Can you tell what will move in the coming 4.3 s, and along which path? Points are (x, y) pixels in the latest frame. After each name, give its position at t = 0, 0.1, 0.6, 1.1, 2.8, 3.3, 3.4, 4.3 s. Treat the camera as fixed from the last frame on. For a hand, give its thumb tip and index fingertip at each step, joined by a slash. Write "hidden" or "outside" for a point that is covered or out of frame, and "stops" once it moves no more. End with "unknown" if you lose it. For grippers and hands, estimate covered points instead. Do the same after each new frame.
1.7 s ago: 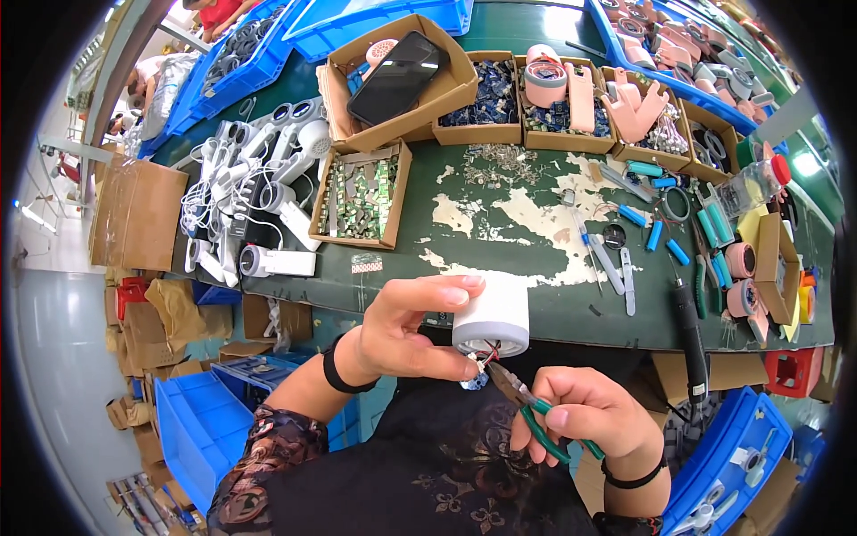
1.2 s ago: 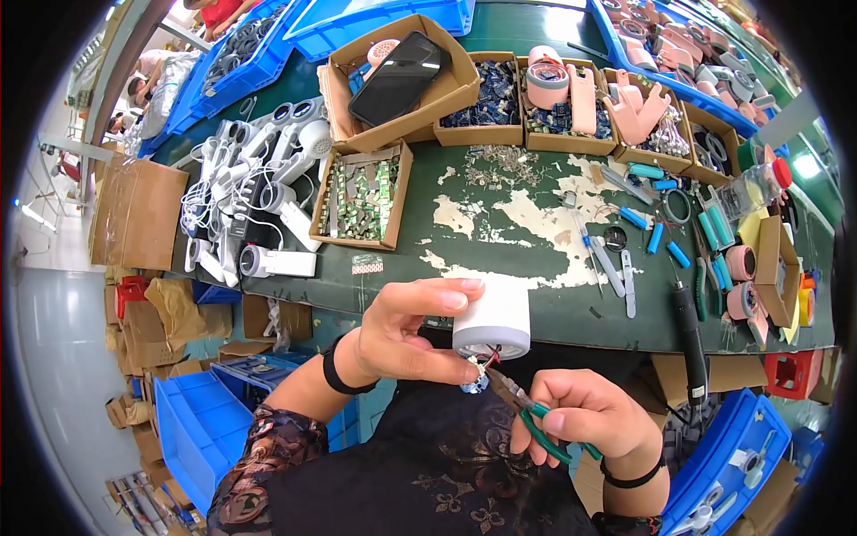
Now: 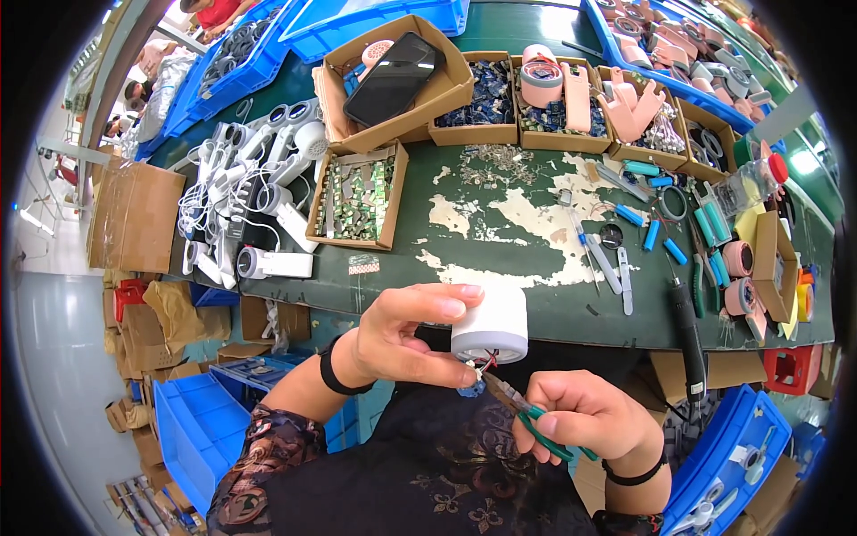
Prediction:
white and grey mini fan head assembly: (489, 324) (489, 324) (498, 325) (498, 321) (433, 246) (497, 279) (508, 284) (526, 307)
green-handled pliers: (525, 410) (525, 411) (527, 410) (527, 409) (634, 252) stops
left hand: (472, 374)/(470, 375) (472, 374)/(470, 375) (478, 368)/(476, 368) (476, 358)/(476, 362) (402, 239)/(437, 215) (452, 268)/(465, 268) (467, 270)/(478, 275) (500, 287)/(507, 308)
right hand: (535, 421)/(540, 430) (536, 423)/(540, 432) (536, 426)/(548, 430) (533, 423)/(543, 425) (622, 266)/(644, 258) (582, 281)/(597, 266) (558, 300)/(570, 272) (524, 317)/(527, 311)

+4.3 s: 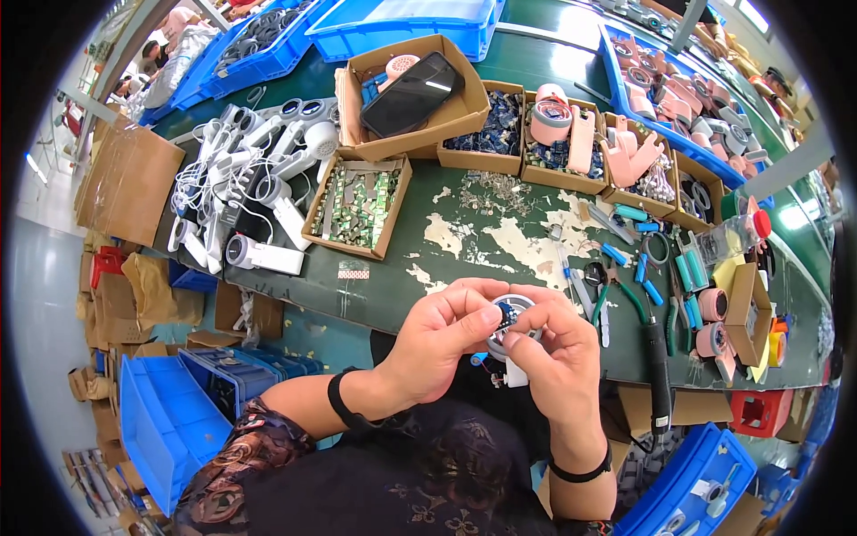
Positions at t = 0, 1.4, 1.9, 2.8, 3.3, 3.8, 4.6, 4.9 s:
white and grey mini fan head assembly: (512, 328) (516, 328) (512, 328) (504, 328) (502, 313) (496, 329) (489, 334) (489, 333)
left hand: (490, 308)/(494, 328) (474, 302)/(490, 321) (462, 313)/(486, 316) (474, 353)/(475, 340) (471, 330)/(471, 311) (474, 347)/(471, 341) (462, 352)/(453, 348) (461, 349)/(453, 345)
right hand: (508, 338)/(511, 333) (515, 343)/(517, 336) (508, 341)/(513, 337) (513, 343)/(518, 340) (502, 340)/(499, 336) (508, 346)/(499, 343) (488, 355)/(485, 351) (487, 348)/(486, 345)

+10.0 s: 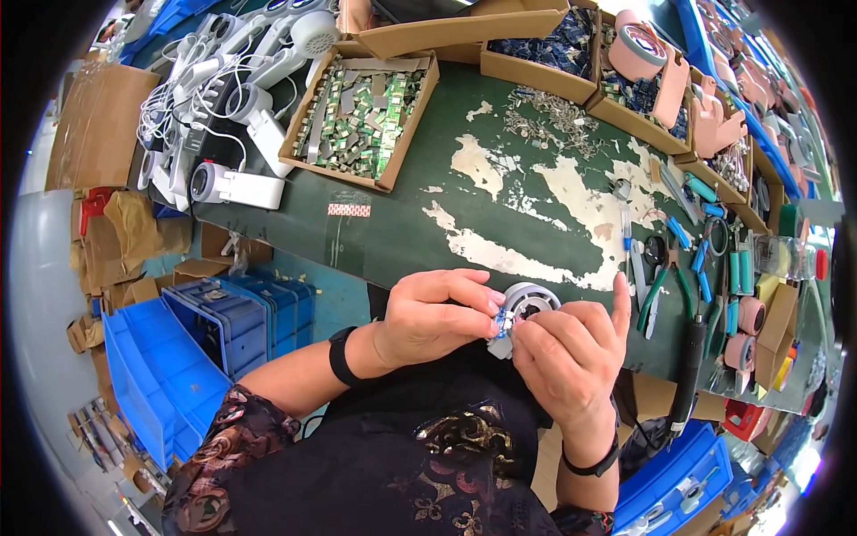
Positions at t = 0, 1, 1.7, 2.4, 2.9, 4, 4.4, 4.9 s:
green-handled pliers: (668, 271) (668, 271) (668, 271) (668, 271) (668, 271) (591, 403) (522, 395) (524, 387)
left hand: (493, 330)/(494, 329) (492, 327)/(492, 328) (493, 329)/(492, 327) (488, 332)/(488, 330) (469, 328)/(468, 290) (489, 326)/(495, 304) (488, 338)/(493, 314) (486, 339)/(491, 315)
right hand: (525, 332)/(526, 330) (523, 330)/(526, 333) (522, 325)/(525, 330) (526, 337)/(533, 330) (651, 330)/(678, 319) (588, 466)/(576, 449) (503, 434)/(527, 377) (504, 427)/(524, 371)

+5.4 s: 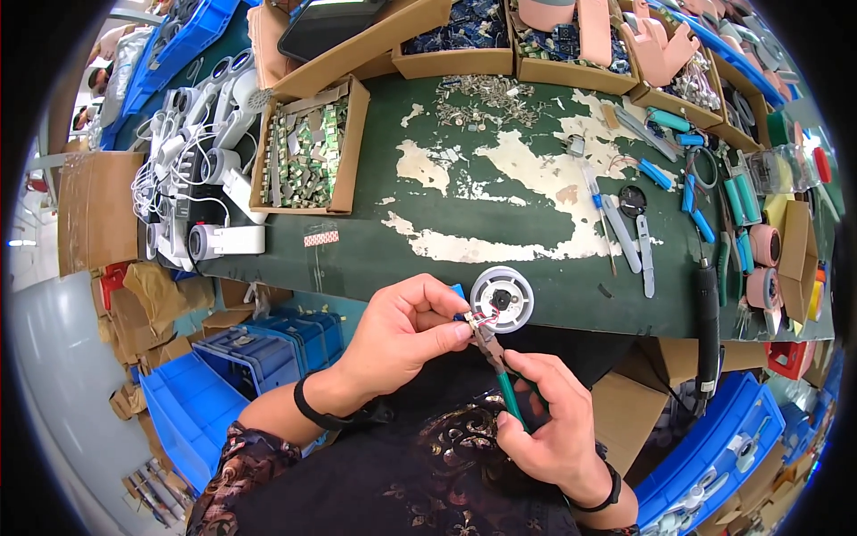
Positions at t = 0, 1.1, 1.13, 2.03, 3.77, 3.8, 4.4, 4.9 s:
white and grey mini fan head assembly: (501, 299) (501, 299) (501, 299) (504, 297) (502, 258) (502, 257) (503, 248) (540, 301)
green-handled pliers: (503, 375) (510, 374) (510, 374) (652, 223) (662, 211) stops
left hand: (464, 329)/(463, 310) (466, 334)/(463, 317) (466, 333)/(464, 316) (477, 285)/(486, 276) (533, 291)/(495, 219) (536, 289)/(496, 218) (529, 286)/(503, 190) (534, 342)/(568, 226)
right hand: (507, 415)/(512, 355) (514, 401)/(514, 357) (514, 401)/(514, 356) (645, 246)/(657, 212) (543, 308)/(528, 299) (541, 307)/(524, 304) (518, 331)/(531, 322) (564, 330)/(574, 283)

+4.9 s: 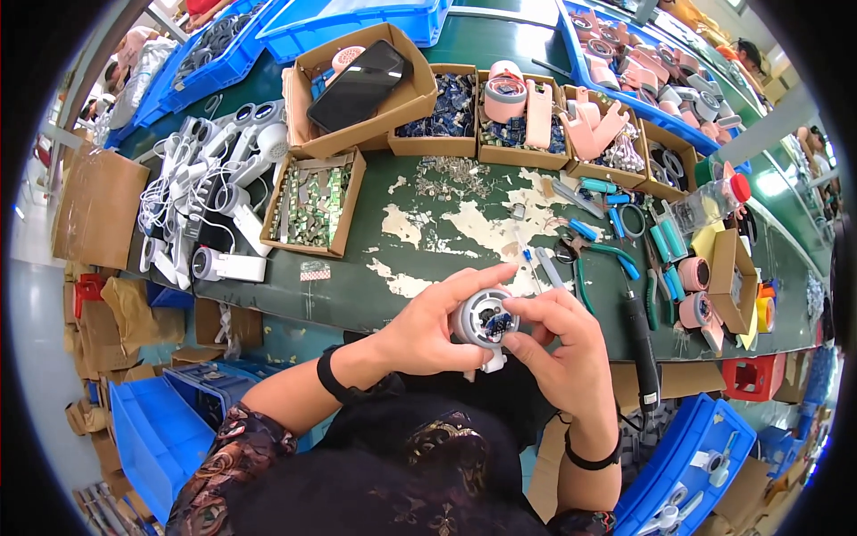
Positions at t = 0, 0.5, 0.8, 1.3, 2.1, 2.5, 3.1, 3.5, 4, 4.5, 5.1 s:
white and grey mini fan head assembly: (487, 320) (489, 334) (489, 333) (490, 339) (484, 342) (470, 309) (493, 347) (480, 335) (458, 274) (464, 294) (464, 300)
left hand: (484, 353)/(509, 266) (482, 363)/(522, 283) (481, 359)/(522, 280) (483, 364)/(525, 291) (478, 349)/(514, 311) (463, 310)/(491, 270) (484, 355)/(523, 305) (478, 342)/(509, 295) (453, 265)/(469, 227) (455, 299)/(470, 240) (458, 308)/(474, 246)
right hand: (507, 340)/(512, 304) (502, 345)/(508, 321) (503, 344)/(508, 321) (509, 348)/(511, 330) (504, 349)/(509, 321) (494, 375)/(516, 347) (510, 362)/(509, 348) (508, 363)/(508, 337) (454, 362)/(461, 327) (467, 368)/(465, 343) (463, 369)/(462, 345)

